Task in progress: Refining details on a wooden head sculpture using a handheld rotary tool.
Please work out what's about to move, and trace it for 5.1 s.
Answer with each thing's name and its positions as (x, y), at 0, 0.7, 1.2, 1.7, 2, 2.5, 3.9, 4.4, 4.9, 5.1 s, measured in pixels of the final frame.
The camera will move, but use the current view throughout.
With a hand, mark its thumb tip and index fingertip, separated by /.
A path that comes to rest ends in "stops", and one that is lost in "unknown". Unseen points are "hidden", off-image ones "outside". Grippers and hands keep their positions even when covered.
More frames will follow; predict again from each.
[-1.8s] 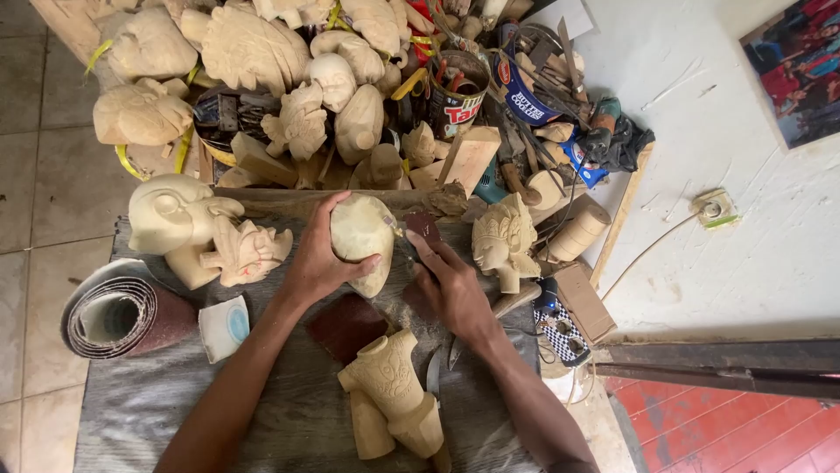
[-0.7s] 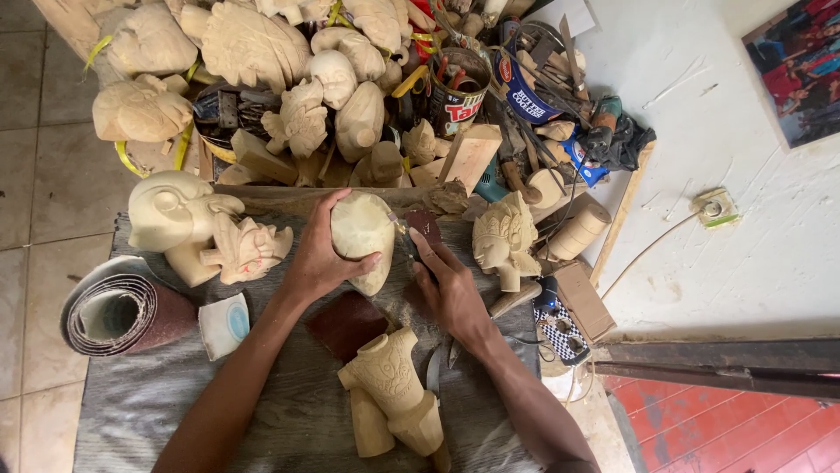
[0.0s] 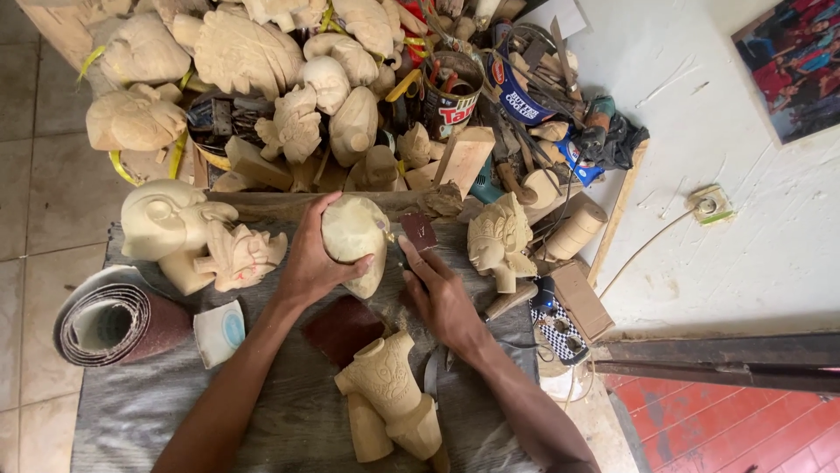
black handheld rotary tool: (411, 267) (407, 264) (409, 265) (409, 265) (408, 240) (411, 229) (406, 242) stops
right hand: (407, 277)/(400, 238) (405, 278)/(397, 238) (406, 276)/(398, 236) (407, 277)/(399, 239) (415, 261)/(405, 223) (413, 245)/(395, 211) (404, 252)/(389, 222) stops

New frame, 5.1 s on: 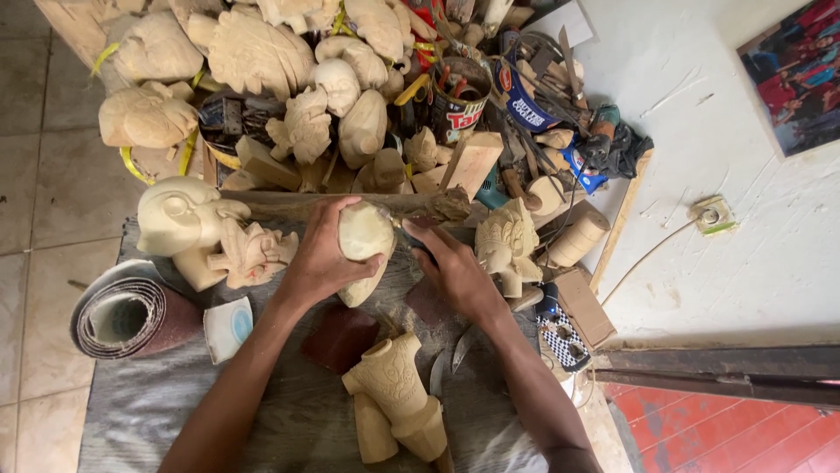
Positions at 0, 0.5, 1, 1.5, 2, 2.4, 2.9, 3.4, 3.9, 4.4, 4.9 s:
black handheld rotary tool: (419, 243) (420, 245) (416, 247) (417, 248) (415, 254) (417, 247) (417, 247) (420, 250) (417, 257) (419, 255) (414, 262)
right hand: (416, 253)/(403, 223) (420, 257)/(406, 226) (414, 262)/(401, 231) (416, 260)/(403, 229) (411, 261)/(397, 230) (416, 257)/(402, 227) (418, 261)/(404, 230) (419, 262)/(405, 232) (412, 273)/(397, 243) (417, 269)/(403, 238) (409, 273)/(394, 242)

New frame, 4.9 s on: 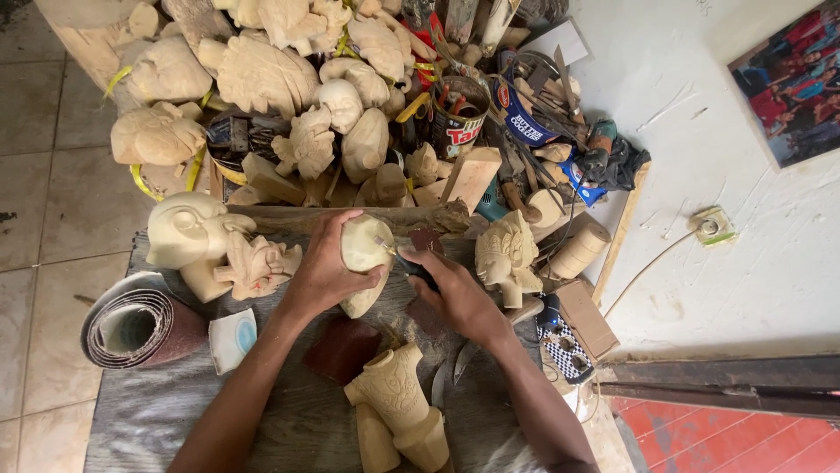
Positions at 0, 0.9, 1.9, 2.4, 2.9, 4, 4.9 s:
pale wooden head sculpture with a smooth rounded top: (367, 255) (367, 255) (367, 255) (368, 255) (367, 254) (365, 254) (358, 239)
left hand: (384, 272)/(359, 207) (383, 269)/(359, 205) (384, 272)/(359, 206) (384, 271)/(361, 207) (384, 272)/(361, 207) (384, 274)/(360, 208) (370, 264)/(335, 192)
right hand: (410, 281)/(395, 251) (411, 280)/(397, 251) (412, 282)/(397, 253) (413, 286)/(394, 256) (413, 282)/(398, 252) (412, 281)/(396, 249) (410, 302)/(389, 271)

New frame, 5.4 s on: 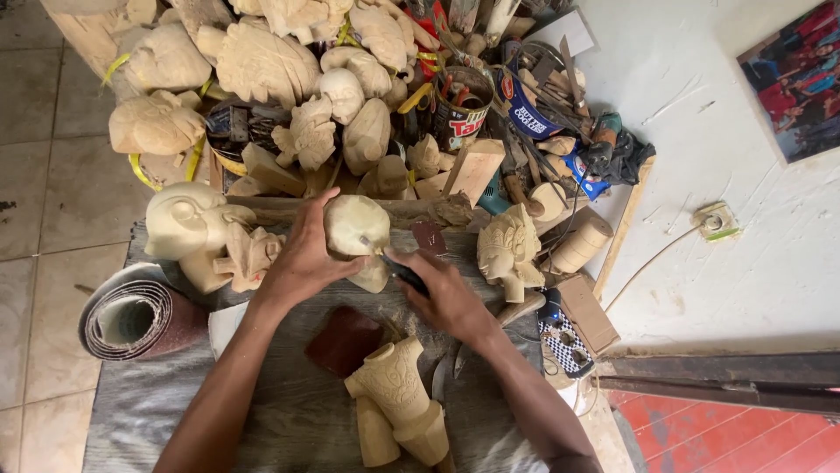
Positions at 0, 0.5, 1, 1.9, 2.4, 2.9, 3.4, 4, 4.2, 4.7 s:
pale wooden head sculpture with a smooth rounded top: (358, 236) (360, 239) (361, 245) (366, 249) (367, 241) (375, 247) (372, 249) stops
black handheld rotary tool: (406, 273) (410, 272) (413, 268) (419, 263) (420, 268) (416, 271) (414, 283) (418, 276) (414, 287) (418, 288)
left hand: (367, 264)/(336, 188) (372, 268)/(337, 192) (357, 277)/(354, 196) (360, 285)/(357, 203) (370, 300)/(344, 206) (379, 288)/(345, 218) (361, 295)/(359, 215) (369, 299)/(356, 224) (370, 305)/(365, 216) (371, 306)/(364, 224)
right hand: (398, 292)/(385, 262) (404, 291)/(391, 254) (409, 286)/(395, 252) (412, 276)/(400, 243) (409, 288)/(394, 255) (411, 289)/(392, 257) (413, 302)/(386, 268) (412, 293)/(391, 258) (408, 303)/(382, 269) (418, 306)/(389, 273)

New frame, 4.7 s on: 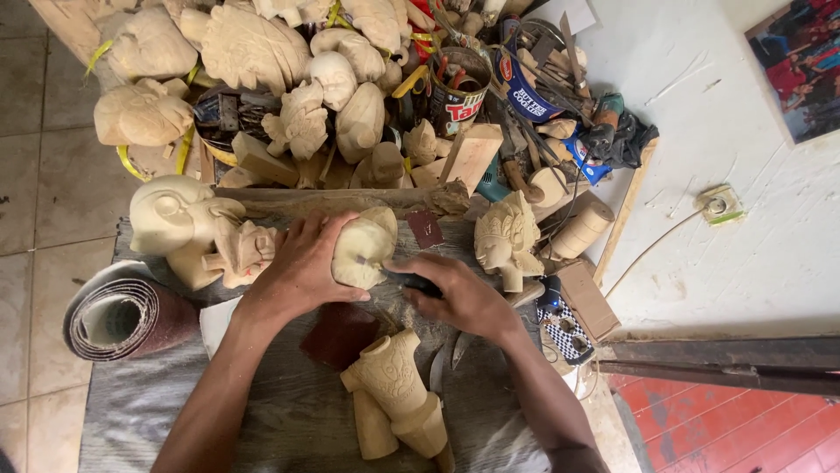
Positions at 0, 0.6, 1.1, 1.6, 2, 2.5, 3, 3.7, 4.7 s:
black handheld rotary tool: (412, 281) (419, 267) (413, 278) (422, 277) (422, 269) (414, 276) (408, 255) (407, 239) (407, 254)
right hand: (413, 300)/(381, 267) (410, 279)/(390, 245) (407, 296)/(377, 266) (418, 293)/(390, 259) (421, 285)/(391, 254) (420, 290)/(376, 256) (411, 267)/(389, 253) (404, 254)/(385, 244) (398, 263)/(370, 242)

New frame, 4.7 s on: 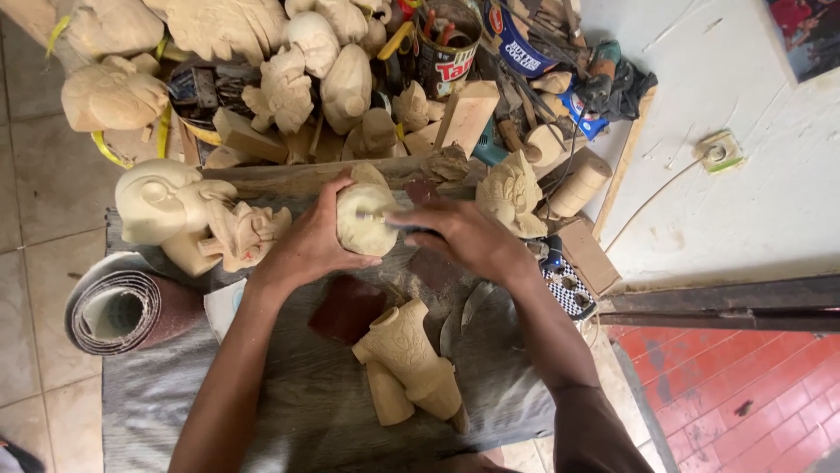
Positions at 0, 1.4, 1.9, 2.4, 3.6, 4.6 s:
right hand: (403, 238)/(373, 217) (407, 234)/(384, 212) (411, 231)/(386, 208) (404, 232)/(381, 211) (400, 249)/(372, 229) (399, 250)/(380, 235)

